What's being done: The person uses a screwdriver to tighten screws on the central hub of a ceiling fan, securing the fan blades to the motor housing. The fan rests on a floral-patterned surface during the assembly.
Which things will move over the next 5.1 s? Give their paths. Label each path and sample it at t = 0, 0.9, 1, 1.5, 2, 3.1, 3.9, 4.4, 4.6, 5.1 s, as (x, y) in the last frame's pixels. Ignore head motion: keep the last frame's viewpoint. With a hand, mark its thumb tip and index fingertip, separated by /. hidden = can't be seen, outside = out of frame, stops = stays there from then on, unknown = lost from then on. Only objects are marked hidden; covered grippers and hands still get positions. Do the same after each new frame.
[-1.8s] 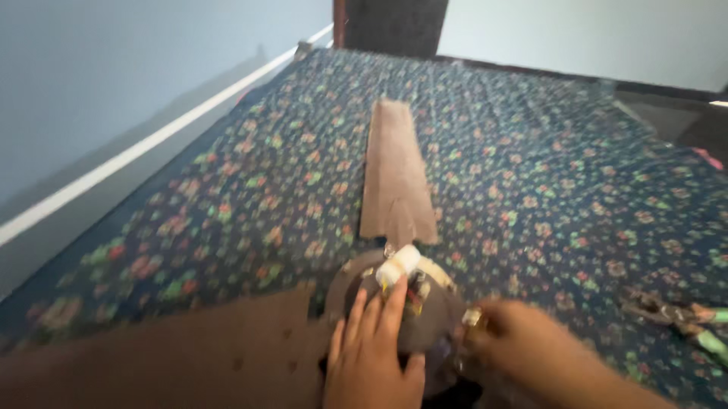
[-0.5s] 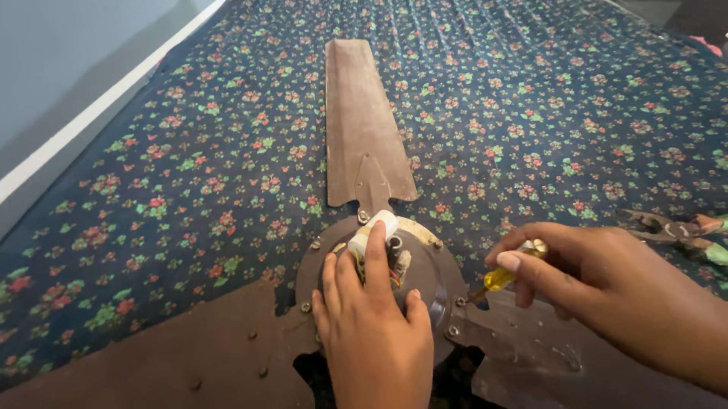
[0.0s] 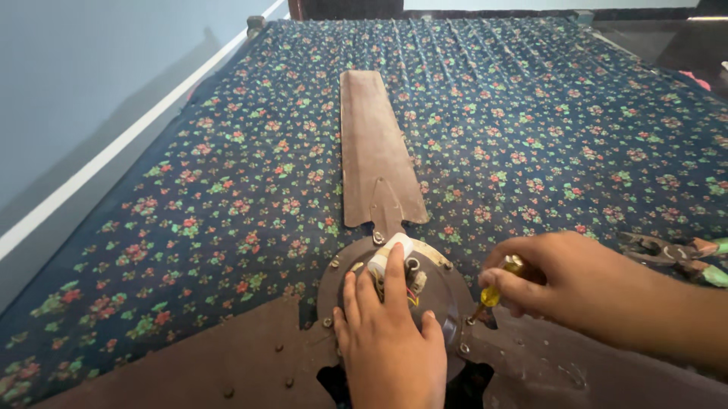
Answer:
yellow-handled screwdriver: (493, 292) (480, 298) (484, 307) (477, 311) (489, 311) stops
right hand: (490, 285)/(498, 296) (490, 293)/(511, 276) (501, 305)/(529, 291) (491, 307)/(515, 295) (502, 314)/(528, 296) (497, 315)/(512, 306) (529, 324)/(534, 316) (508, 321)/(500, 337) (499, 296)/(529, 293) (528, 317)/(526, 312)

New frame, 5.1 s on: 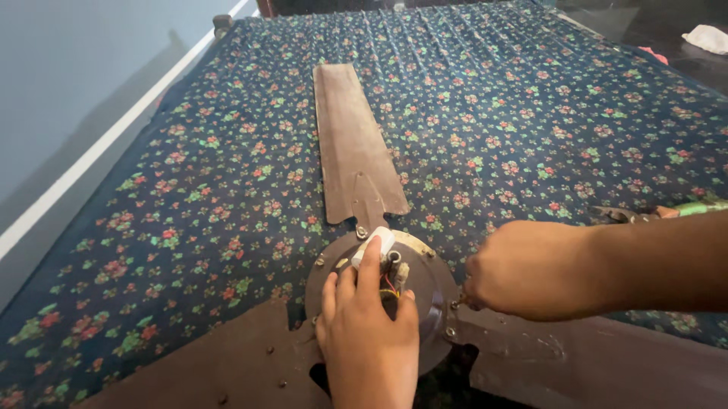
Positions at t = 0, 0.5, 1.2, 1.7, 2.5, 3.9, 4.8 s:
yellow-handled screwdriver: (464, 298) (476, 294) (491, 291) (455, 258) (469, 291) (468, 311) (464, 310)
right hand: (505, 296)/(503, 291) (492, 299)/(482, 288) (471, 283)/(496, 314) (443, 271)/(418, 269) (484, 283)/(491, 275) (517, 312)/(504, 297) (483, 322)/(503, 300)

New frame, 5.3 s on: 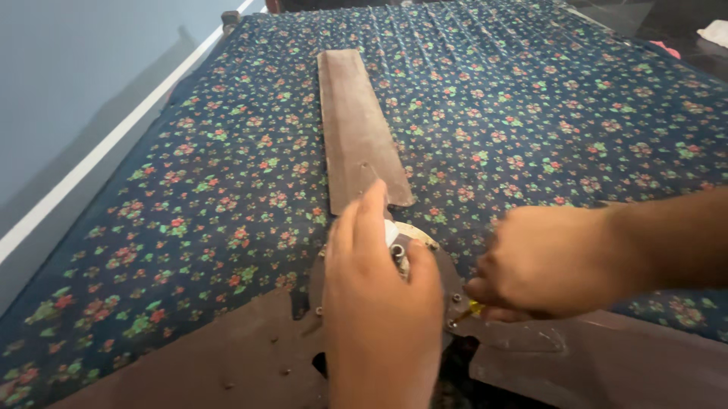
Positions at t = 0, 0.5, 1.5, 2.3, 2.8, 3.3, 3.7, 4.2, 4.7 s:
yellow-handled screwdriver: (474, 308) (465, 300) (460, 303) hidden hidden hidden hidden (462, 296) (458, 313)
left hand: (409, 253)/(374, 205) (423, 249)/(433, 218) (452, 214)/(495, 275) (434, 201)/(466, 267) (474, 199)/(469, 281) (461, 227)/(528, 266) (469, 215)/(431, 197) (436, 259)/(399, 255) (361, 277)/(308, 245)
right hand: (495, 320)/(514, 295) (477, 294)/(429, 233) (469, 337)/(458, 321) (478, 343)/(447, 325) (463, 321)/(452, 325) (499, 286)/(476, 283) (449, 227)/(414, 222) (438, 220)/(408, 235) (468, 303)/(490, 295)

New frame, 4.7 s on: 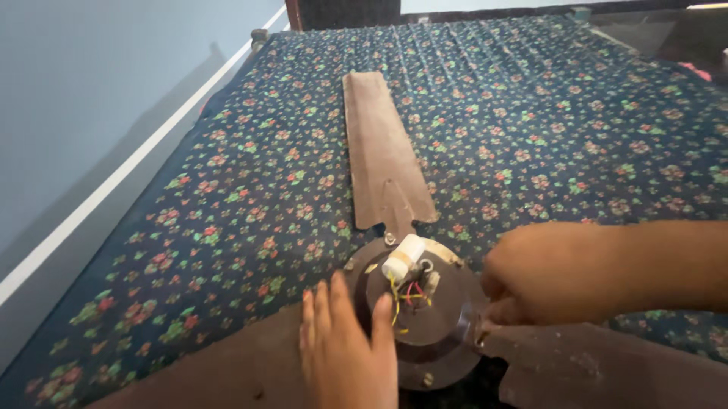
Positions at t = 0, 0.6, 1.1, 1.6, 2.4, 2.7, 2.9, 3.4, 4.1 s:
yellow-handled screwdriver: (486, 331) (507, 319) (486, 328) (523, 271) (503, 302) (491, 309) (491, 308) (491, 307) hidden
left hand: (389, 291)/(335, 258) (389, 302)/(350, 273) stops
right hand: (497, 321)/(518, 313) (509, 328)/(529, 308) (496, 309)/(504, 303) (523, 278)/(511, 276) (532, 308)/(529, 303) (539, 311)/(534, 305) (529, 315)/(536, 315) (527, 306)/(517, 314) (523, 315)/(524, 303)

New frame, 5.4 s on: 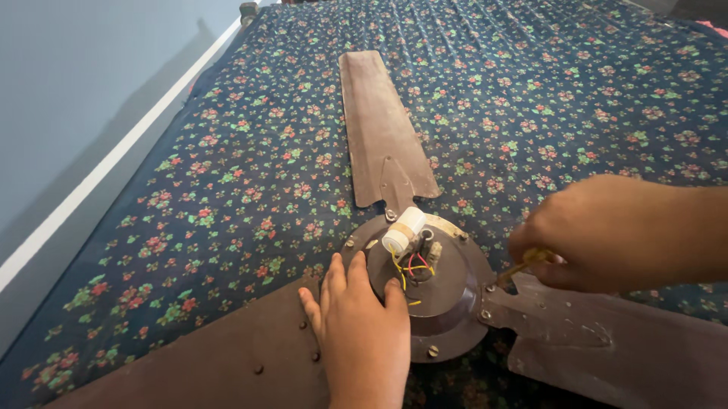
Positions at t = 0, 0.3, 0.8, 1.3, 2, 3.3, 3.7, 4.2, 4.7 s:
yellow-handled screwdriver: (526, 264) (520, 268) (521, 264) (495, 287) (498, 285) (503, 283) (552, 240) (554, 296) (540, 288)
right hand: (545, 277)/(532, 268) (543, 280)/(523, 272) (548, 270)/(532, 267) (549, 291)/(543, 283) (516, 287)/(531, 295) (524, 289)/(524, 299) (535, 251)/(535, 245) (557, 304)/(527, 287) (558, 294)/(532, 282)

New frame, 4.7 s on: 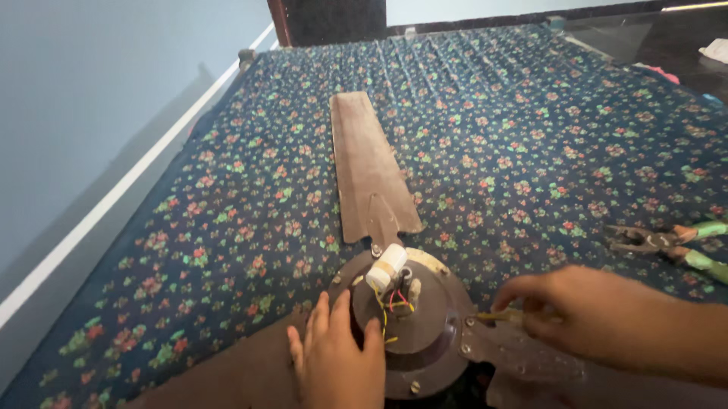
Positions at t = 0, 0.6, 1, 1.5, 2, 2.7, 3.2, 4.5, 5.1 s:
yellow-handled screwdriver: (514, 317) (511, 298) (514, 292) (474, 314) (472, 314) (470, 311) (471, 310) (478, 309) (469, 296)
left hand: (372, 323)/(339, 289) (415, 354)/(364, 307) (412, 338)/(370, 301) (409, 337)/(369, 303) (407, 341)/(371, 308) (400, 332)/(366, 301) (400, 339)/(369, 305) (402, 335)/(370, 302) (393, 333)/(365, 302)
right hand: (530, 323)/(508, 312) (528, 313)/(503, 298) (527, 306)/(505, 290) (524, 315)/(498, 306) (492, 312)/(514, 305) (524, 315)/(502, 303) (484, 307)/(490, 308) (491, 307)/(502, 316) (488, 301)/(479, 286)

